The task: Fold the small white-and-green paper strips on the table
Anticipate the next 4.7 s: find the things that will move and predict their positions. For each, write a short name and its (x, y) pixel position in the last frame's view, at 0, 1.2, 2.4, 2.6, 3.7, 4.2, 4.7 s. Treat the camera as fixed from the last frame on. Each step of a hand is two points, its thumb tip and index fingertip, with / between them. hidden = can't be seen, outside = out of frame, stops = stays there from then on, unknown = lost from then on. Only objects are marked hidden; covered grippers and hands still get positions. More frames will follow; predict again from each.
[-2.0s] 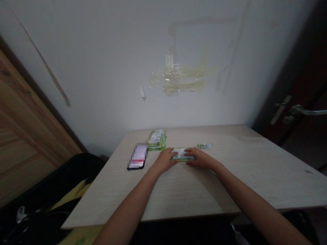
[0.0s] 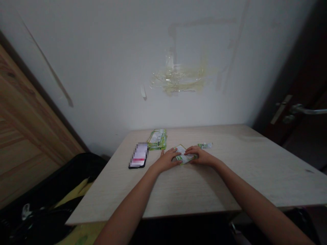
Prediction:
right hand: (191, 163)/(185, 155) (188, 154)/(187, 152) (190, 153)/(186, 153) (190, 153)/(188, 152) (190, 153)/(185, 151) (191, 155)/(185, 150) (188, 157)/(183, 152)

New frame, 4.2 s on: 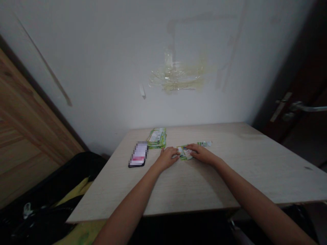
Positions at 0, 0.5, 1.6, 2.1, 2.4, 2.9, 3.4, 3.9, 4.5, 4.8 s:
right hand: (191, 153)/(185, 148) (188, 155)/(182, 150) (185, 157)/(180, 151) (190, 150)/(185, 148) (189, 153)/(185, 149) stops

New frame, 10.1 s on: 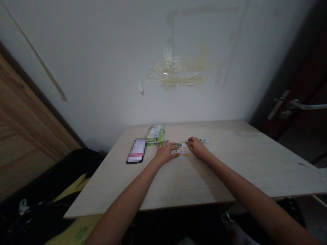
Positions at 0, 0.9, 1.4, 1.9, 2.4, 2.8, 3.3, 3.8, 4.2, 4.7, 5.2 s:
right hand: (187, 145)/(184, 144) (187, 146)/(186, 144) (188, 148)/(185, 144) (189, 153)/(185, 145) (190, 156)/(185, 146) (189, 150)/(188, 150) (189, 148)/(187, 149) (188, 146)/(185, 145) (188, 146)/(185, 143) (188, 147)/(187, 146) (187, 147)/(187, 146)

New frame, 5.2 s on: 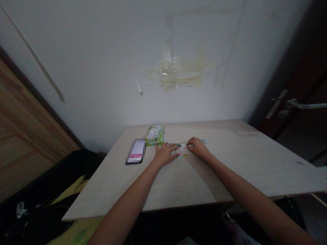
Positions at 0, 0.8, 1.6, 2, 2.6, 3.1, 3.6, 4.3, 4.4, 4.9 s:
right hand: (187, 147)/(186, 146) (188, 151)/(186, 146) (190, 156)/(186, 144) (190, 150)/(188, 150) (189, 149)/(186, 149) (187, 146)/(185, 146) (187, 145)/(184, 143) (188, 148)/(186, 146) (188, 149)/(185, 146) (189, 155)/(185, 145)

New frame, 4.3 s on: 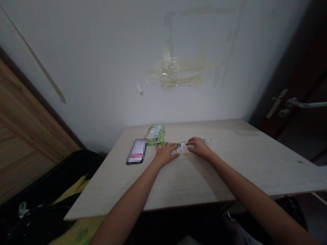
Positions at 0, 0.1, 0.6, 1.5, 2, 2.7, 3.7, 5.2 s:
right hand: (188, 148)/(186, 145) (188, 149)/(185, 145) (190, 154)/(186, 145) (185, 154)/(182, 150) (186, 153)/(183, 151) (186, 151)/(185, 151) (190, 147)/(185, 143) (187, 155)/(183, 149)

